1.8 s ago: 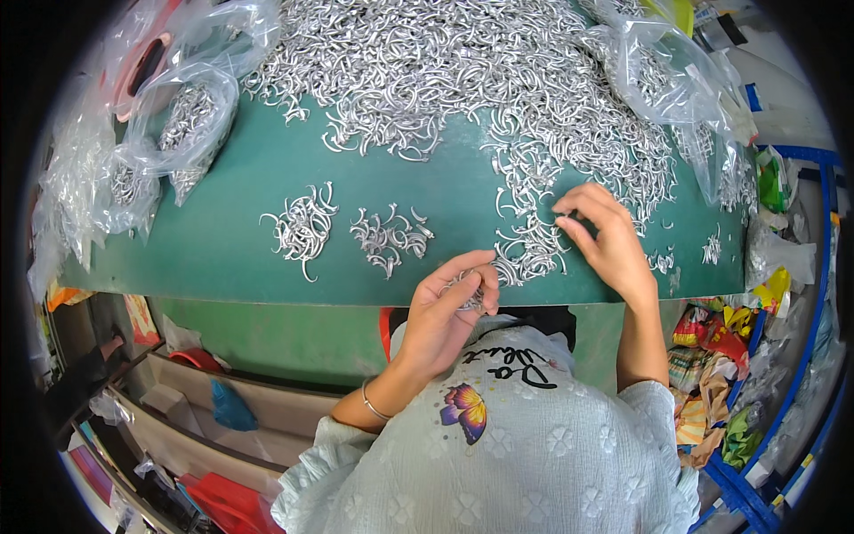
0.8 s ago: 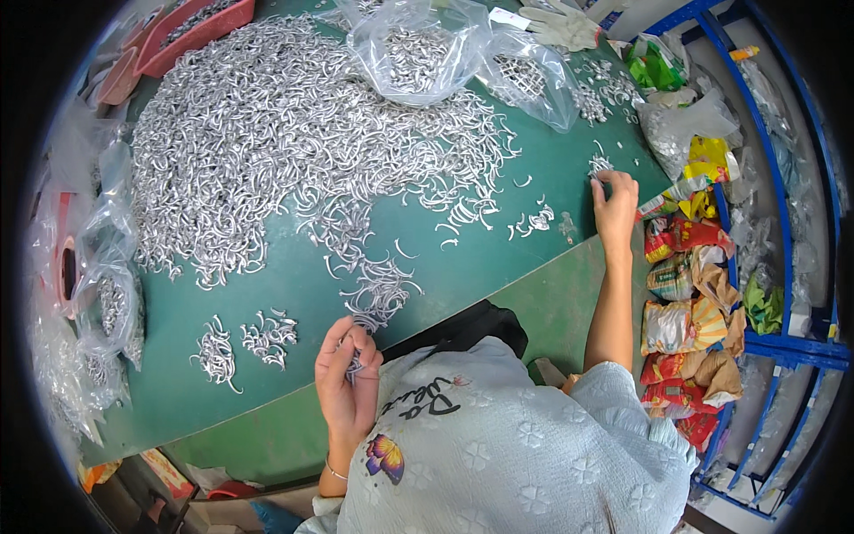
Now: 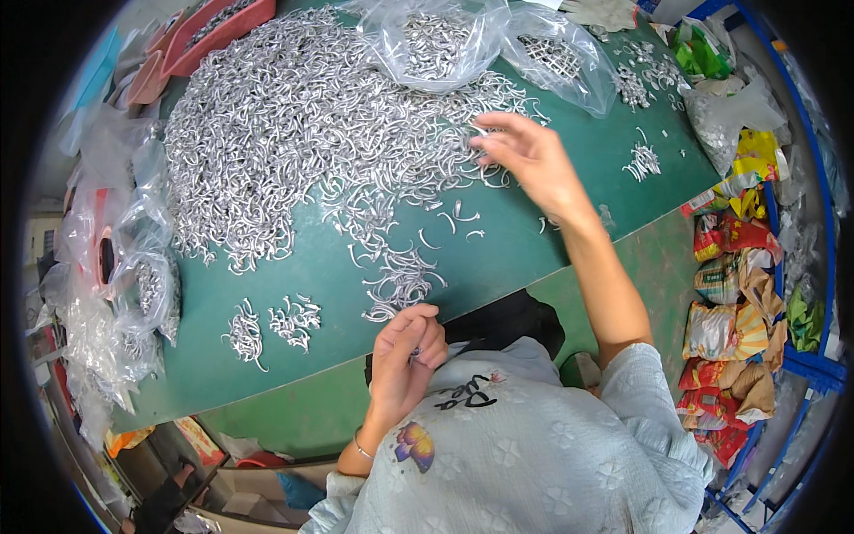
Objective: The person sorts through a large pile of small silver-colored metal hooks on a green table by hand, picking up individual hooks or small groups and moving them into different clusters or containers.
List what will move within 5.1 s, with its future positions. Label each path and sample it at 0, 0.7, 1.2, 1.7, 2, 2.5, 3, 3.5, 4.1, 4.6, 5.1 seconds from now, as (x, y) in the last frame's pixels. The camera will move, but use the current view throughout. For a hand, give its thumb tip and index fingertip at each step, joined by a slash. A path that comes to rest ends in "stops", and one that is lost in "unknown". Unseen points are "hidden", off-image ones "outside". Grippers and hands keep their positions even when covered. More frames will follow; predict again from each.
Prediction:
bunch of silver metal hooks: (415, 351) (429, 345) (426, 341) (423, 342) (421, 345) (422, 345) (429, 343) (450, 327) (488, 301) (494, 306) (494, 313)
curved silver metal hook: hidden (443, 229) (441, 254) hidden hidden hidden hidden hidden hidden hidden hidden
curved silver metal hook: hidden (428, 239) (428, 239) (428, 239) (441, 263) hidden hidden hidden hidden hidden hidden
left hand: (418, 319)/(435, 309) (438, 309)/(462, 304) (418, 312)/(454, 310) (410, 310)/(454, 315) (410, 312)/(453, 316) (413, 316)/(451, 315) (418, 315)/(455, 314) (436, 294)/(480, 286) (496, 274)/(507, 261) (494, 271)/(522, 282) (498, 282)/(523, 288)
right hand: (482, 143)/(475, 127) (462, 240)/(466, 233) (460, 264)/(461, 256) (457, 250)/(458, 237) (458, 274)/(457, 268) (488, 215)/(495, 211) (547, 194)/(544, 185) (534, 193)/(536, 185) (479, 211)/(481, 164) (515, 175)/(508, 152) (464, 171)/(464, 160)

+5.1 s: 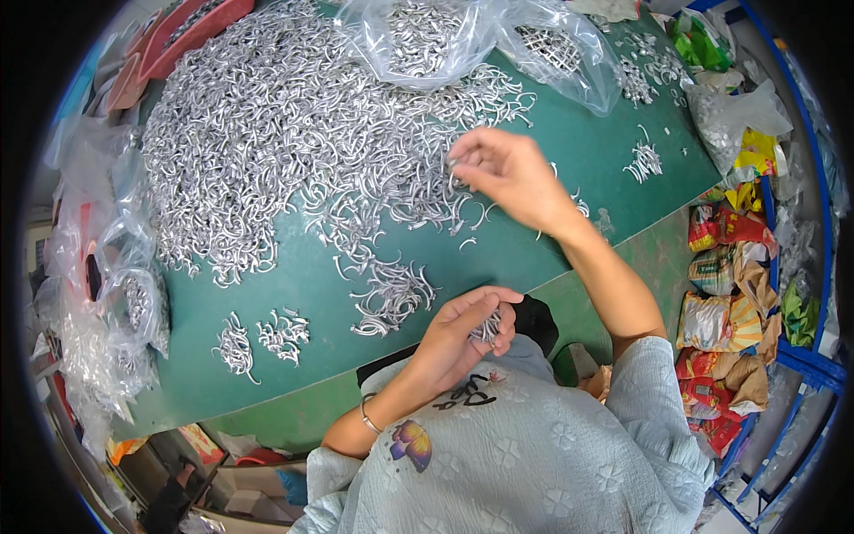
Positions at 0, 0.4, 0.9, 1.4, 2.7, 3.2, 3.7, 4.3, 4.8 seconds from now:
bunch of silver metal hooks: (487, 326) (484, 330) (484, 331) (485, 335) (478, 353) (484, 350) (476, 351) (472, 354) (466, 360)
few short silver hook pieces: hidden hidden hidden hidden (472, 239) (481, 236) (483, 245) (488, 233) (307, 317)
left hand: (492, 294)/(517, 300) (491, 299)/(515, 303) (492, 303)/(515, 306) (491, 308)/(514, 309) (496, 322)/(520, 333) (497, 321)/(520, 329) (487, 321)/(512, 330) (482, 327)/(510, 335) (473, 332)/(500, 339)
right hand: (455, 174)/(455, 162) (515, 142)/(513, 132) (488, 168)/(488, 162) (497, 172)/(501, 165) (480, 250)/(480, 237) (494, 236)/(491, 229) (487, 244)/(489, 234) (490, 236)/(487, 225) (322, 312)/(312, 299)

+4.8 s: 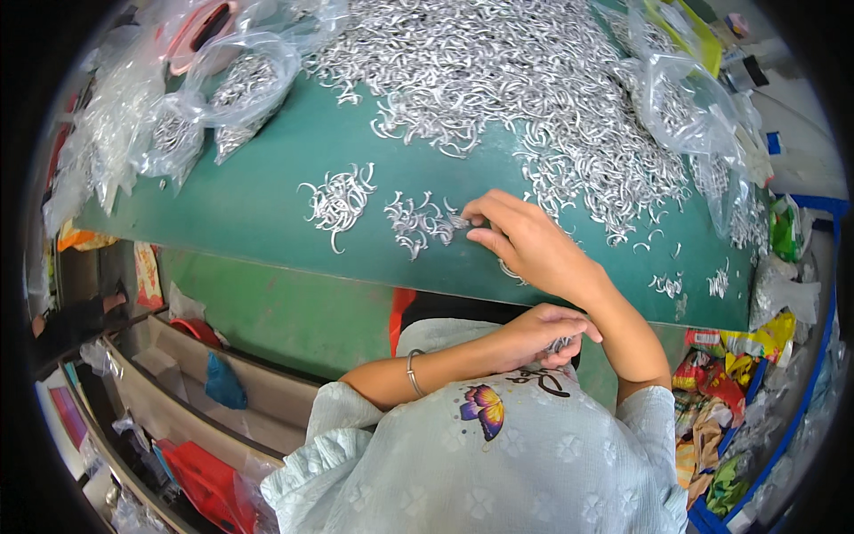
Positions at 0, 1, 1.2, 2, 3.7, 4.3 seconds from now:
handful of silver hooks: hidden hidden hidden (547, 186) (635, 162) (655, 182)
right hand: (481, 227)/(479, 210) (597, 204)/(597, 198) (587, 227)/(589, 213) (541, 217)/(534, 191) (649, 139)/(642, 130) (670, 210)/(671, 203)

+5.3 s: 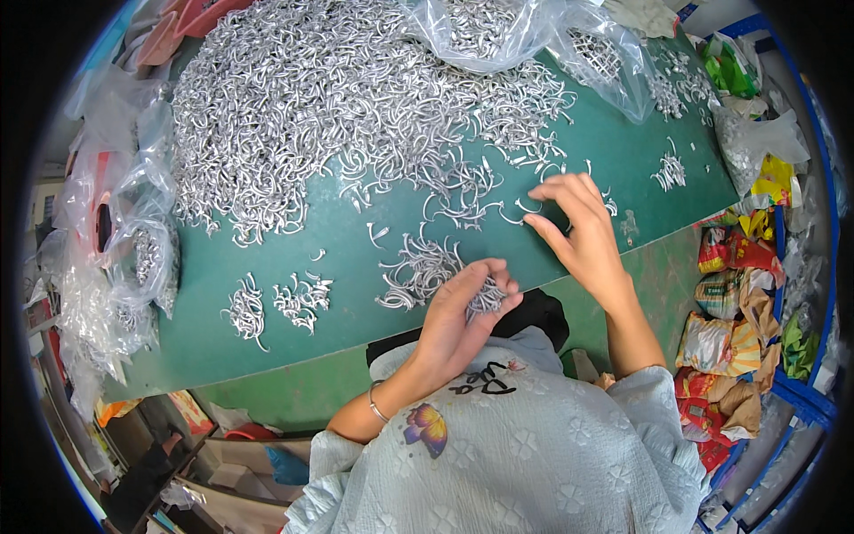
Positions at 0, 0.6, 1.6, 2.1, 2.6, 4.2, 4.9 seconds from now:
curved silver metal hook: (526, 207) (512, 208) (510, 241) hidden hidden hidden hidden
curved silver metal hook: hidden hidden hidden (510, 200) (505, 258) hidden hidden
left hand: (473, 270)/(504, 255) (465, 261)/(507, 249) (460, 262)/(500, 248) (485, 275)/(509, 267) (483, 266)/(507, 252) (472, 261)/(504, 252) (501, 283)/(524, 270)
right hand: (530, 224)/(535, 209) (524, 220)/(530, 212) (519, 244)/(523, 237) (520, 206)/(525, 199) (522, 243)/(523, 232) (513, 217)/(512, 206) (473, 212)/(476, 185)

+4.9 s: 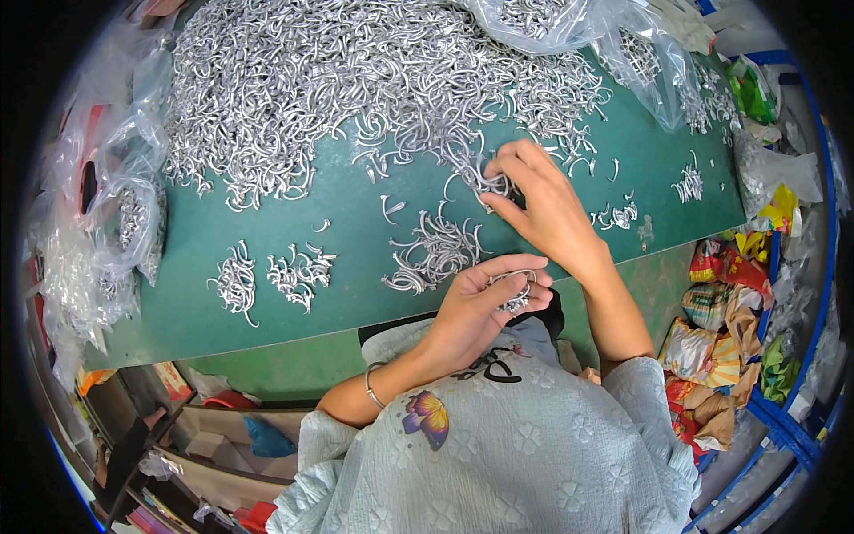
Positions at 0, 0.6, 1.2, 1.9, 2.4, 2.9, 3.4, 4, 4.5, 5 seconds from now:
bunch of silver metal hooks: (514, 294) (513, 307) (507, 310) (510, 309) (510, 307) (509, 305) (504, 304) (507, 306) (516, 298) (515, 300)
curved silver metal hook: hidden hidden (570, 178) (679, 189) (678, 192) hidden hidden hidden hidden hidden
clump of silver hooks: hidden hidden hidden hidden (542, 130) (529, 153) (604, 113) (597, 114) hidden hidden
short silver hook piece: hidden hidden hidden hidden hidden hidden hidden hidden (624, 147) (633, 182)
left hand: (519, 275)/(542, 264) (525, 286)/(548, 281) (518, 277)/(544, 280) (518, 278)/(541, 281) unknown
right hand: (493, 196)/(500, 168) (573, 172)/(566, 156) (566, 181)/(576, 180) (674, 187)/(680, 188) (536, 195)/(539, 168) (509, 176)/(521, 157) (624, 104)/(610, 81) (621, 160)/(623, 151) (620, 156)/(627, 151) (635, 186)/(637, 182)

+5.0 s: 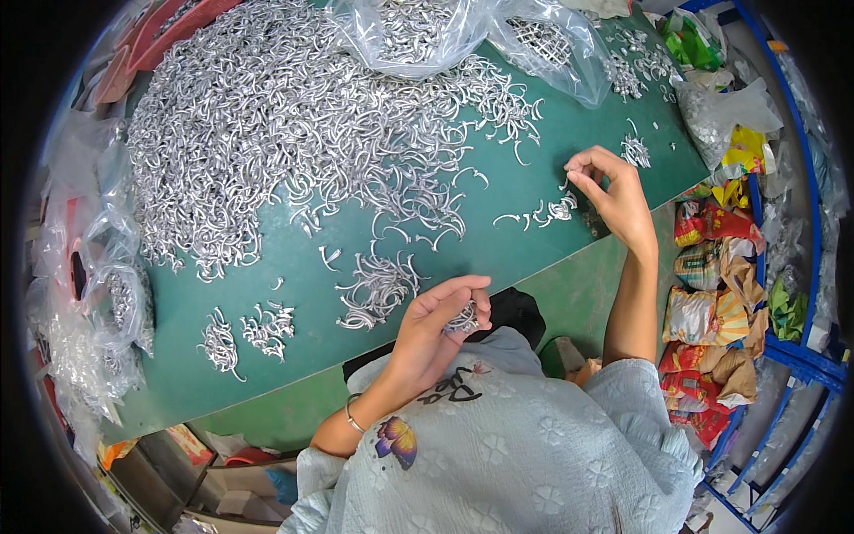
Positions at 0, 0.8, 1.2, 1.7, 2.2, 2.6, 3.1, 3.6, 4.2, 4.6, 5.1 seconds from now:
bunch of silver metal hooks: (462, 318) (476, 335) (472, 344) (472, 344) (463, 340) (434, 344) (337, 295) (334, 310) (345, 313) (351, 332) (367, 344)
left hand: (465, 292)/(487, 282) (481, 306)/(497, 307) (477, 316)/(498, 317) (477, 315)/(499, 317) (469, 311)/(491, 313) (432, 314)/(461, 313) (308, 270)/(330, 251) (311, 281)/(326, 251) (332, 292)/(340, 261) (338, 308)/(345, 275) (354, 318)/(357, 287)
right hand: (570, 175)/(571, 170) (326, 297)/(322, 289) (324, 234)/(312, 209) (327, 219)/(319, 203) (367, 202)/(365, 190) (332, 199)/(335, 192) (315, 200)/(306, 182) (379, 157)/(361, 133) (400, 134)/(380, 120) (453, 115)/(450, 80) (387, 156)/(386, 130)

